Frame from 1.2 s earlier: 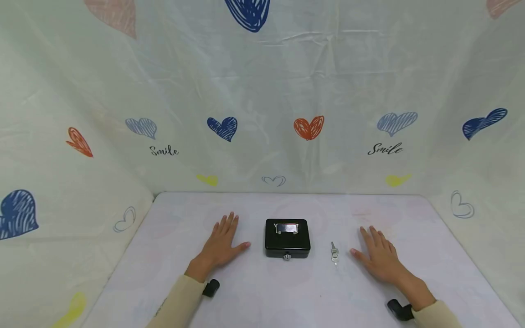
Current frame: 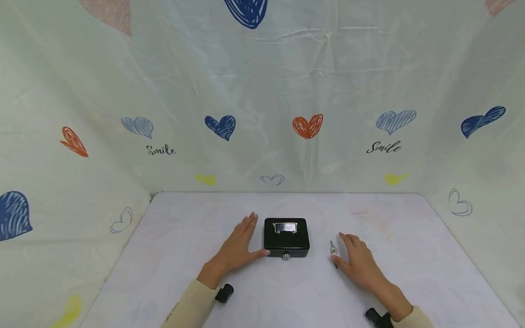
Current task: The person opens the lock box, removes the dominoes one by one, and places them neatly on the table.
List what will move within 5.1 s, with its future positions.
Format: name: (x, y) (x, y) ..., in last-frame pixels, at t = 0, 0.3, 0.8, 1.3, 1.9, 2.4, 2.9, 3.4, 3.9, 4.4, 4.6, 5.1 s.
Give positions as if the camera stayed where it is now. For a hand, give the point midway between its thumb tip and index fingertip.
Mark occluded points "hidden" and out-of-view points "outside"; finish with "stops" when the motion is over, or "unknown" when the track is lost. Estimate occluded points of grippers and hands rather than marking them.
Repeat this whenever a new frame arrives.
small silver keys on a ring: (333, 251) (333, 251) (334, 249) (333, 250) (329, 252) (329, 252) (328, 251) (321, 253) (315, 252) (310, 253) (308, 253) (301, 254)
right hand: (335, 247) (334, 250) (333, 253) (333, 255) (330, 256) (329, 256) (328, 255) (320, 256) (314, 257) (309, 257) (308, 258) (301, 260)

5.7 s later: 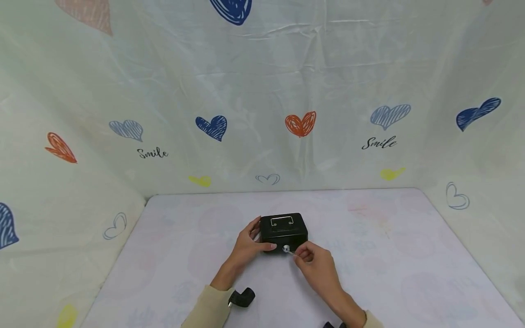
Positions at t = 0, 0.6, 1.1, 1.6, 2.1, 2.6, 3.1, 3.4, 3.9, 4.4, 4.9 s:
small silver keys on a ring: (294, 255) (293, 254) (289, 250) (288, 248) (287, 248) (287, 250) (286, 251) (287, 254) (286, 259) (285, 261) (284, 268)
right hand: (293, 259) (292, 258) (288, 256) (285, 251) (283, 251) (284, 254) (285, 255) (288, 255) (290, 256) (287, 258) (286, 264)

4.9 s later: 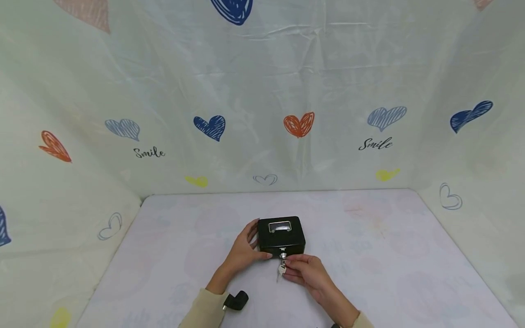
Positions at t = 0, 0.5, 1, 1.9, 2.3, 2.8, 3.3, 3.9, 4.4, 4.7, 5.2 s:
right hand: (284, 264) (282, 268) (282, 269) (280, 267) (283, 267) (304, 248) (297, 241) unknown

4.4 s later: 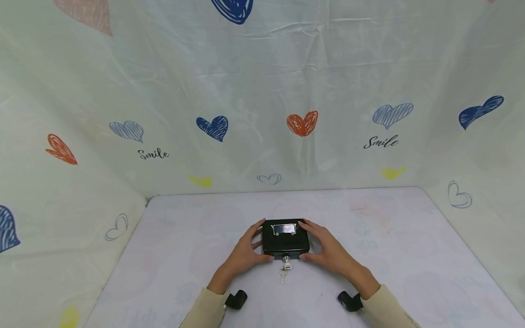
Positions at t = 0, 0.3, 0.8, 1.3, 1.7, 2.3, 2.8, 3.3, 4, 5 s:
left hand: (267, 241) (267, 241) (267, 241) (267, 240) (267, 239) (267, 239) (268, 238) (266, 235) (265, 231) (264, 226)
right hand: (299, 242) (299, 242) (299, 243) (299, 241) (298, 240) (298, 239) (298, 237) (298, 234) (298, 232) (298, 228)

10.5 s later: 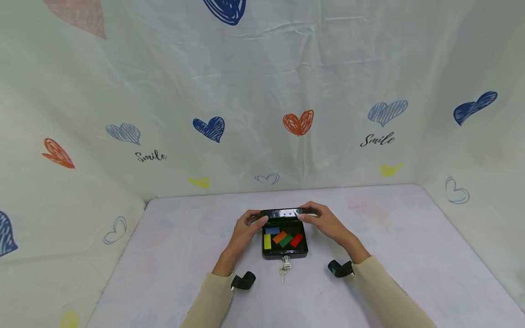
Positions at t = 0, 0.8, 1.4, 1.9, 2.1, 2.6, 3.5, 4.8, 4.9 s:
left hand: (262, 217) (260, 212) (259, 211) (259, 212) (259, 213) (259, 215) (261, 227) (264, 236) (264, 237)
right hand: (296, 215) (298, 207) (300, 204) (300, 204) (299, 206) (299, 209) (300, 221) (296, 240) (295, 240)

